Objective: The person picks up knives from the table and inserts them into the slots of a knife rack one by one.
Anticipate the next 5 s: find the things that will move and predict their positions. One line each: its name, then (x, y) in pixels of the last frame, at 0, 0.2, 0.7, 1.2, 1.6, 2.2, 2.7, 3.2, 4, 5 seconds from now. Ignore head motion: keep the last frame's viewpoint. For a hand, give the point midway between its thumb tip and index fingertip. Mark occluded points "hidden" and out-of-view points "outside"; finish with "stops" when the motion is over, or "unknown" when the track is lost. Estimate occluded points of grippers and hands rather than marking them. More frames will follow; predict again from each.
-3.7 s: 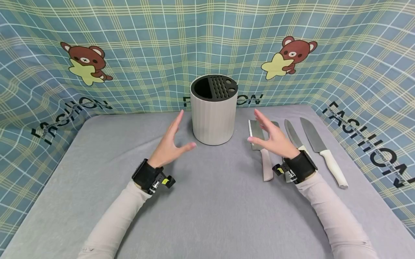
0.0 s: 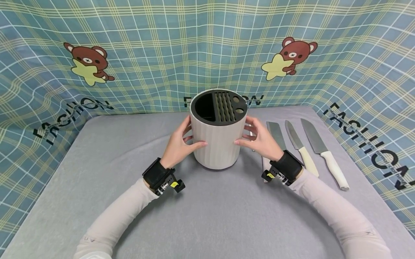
white cylindrical knife rack with black top: (218, 130) (219, 134) (220, 139) (221, 133) stops
pink-handled knife: (265, 163) (265, 163) (265, 163) (265, 163) (265, 163) (265, 163) (265, 163) (270, 146) (271, 144) (271, 136)
right hand: (239, 128) (241, 133) (242, 138) (246, 138) (258, 141) (265, 149) (266, 154) (267, 156) (265, 155) (264, 140)

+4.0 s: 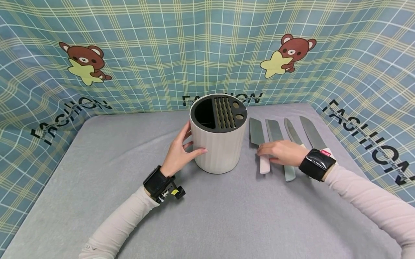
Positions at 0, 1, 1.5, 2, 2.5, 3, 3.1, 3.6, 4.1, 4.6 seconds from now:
pink-handled knife: (261, 146) (257, 135) (259, 128) (265, 117) (274, 109) (274, 108) (274, 107) (280, 98) (293, 83) (301, 69)
right hand: (265, 159) (263, 143) (267, 133) (273, 120) (283, 105) (287, 97) (288, 96) (300, 86) (317, 72) (329, 58)

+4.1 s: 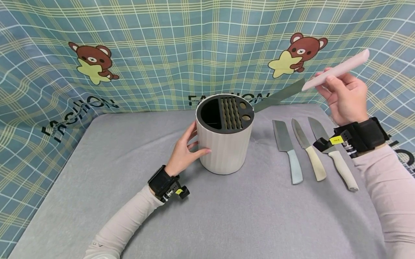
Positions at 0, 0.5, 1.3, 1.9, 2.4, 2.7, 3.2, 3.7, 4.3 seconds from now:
pink-handled knife: (305, 86) (313, 71) (303, 63) (290, 66) (281, 69) (276, 69) (271, 66) (258, 68) (246, 72)
left hand: (203, 134) (203, 134) (195, 121) (197, 109) stops
right hand: (328, 73) (341, 58) (333, 46) (318, 48) (306, 50) (301, 48) (294, 44) (278, 48) (262, 52)

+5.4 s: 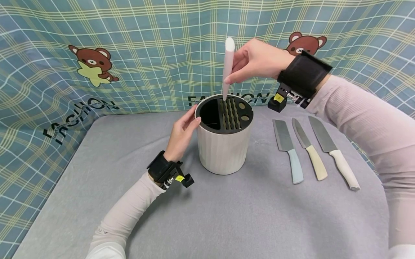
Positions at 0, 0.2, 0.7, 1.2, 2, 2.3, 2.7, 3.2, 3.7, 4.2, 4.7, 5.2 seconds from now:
pink-handled knife: (225, 94) (224, 97) (223, 101) stops
right hand: (227, 79) (225, 83) (223, 92) (223, 91) (225, 85) (233, 73) (255, 74) (274, 104) (283, 125) (290, 143) (294, 157) (294, 162)

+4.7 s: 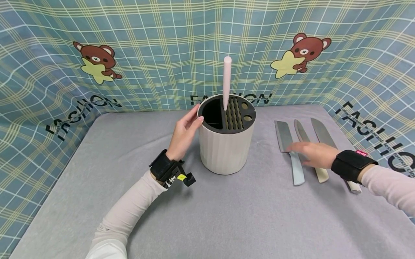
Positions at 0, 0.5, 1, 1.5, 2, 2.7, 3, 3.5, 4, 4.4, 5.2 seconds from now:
light blue-handled knife: (292, 152) (292, 152) (291, 151) (286, 147) (283, 139) (285, 126) (289, 116) (289, 106) (298, 90) (310, 77) (299, 66)
right hand: (296, 158) (296, 163) (297, 164) (290, 159) (287, 144) (289, 130) (293, 120) (300, 100) (317, 80) (335, 65) (326, 54)

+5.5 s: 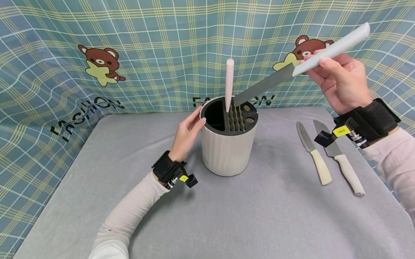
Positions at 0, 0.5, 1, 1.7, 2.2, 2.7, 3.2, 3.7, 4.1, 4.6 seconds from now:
light blue-handled knife: (294, 70) (284, 71) (276, 68) (262, 72) (253, 77) (249, 82) (243, 89) (239, 95) (237, 99) (235, 104)
right hand: (320, 57) (307, 54) (298, 50) (278, 55) (265, 62) (259, 65) (250, 73) (245, 81) (241, 87) (238, 93)

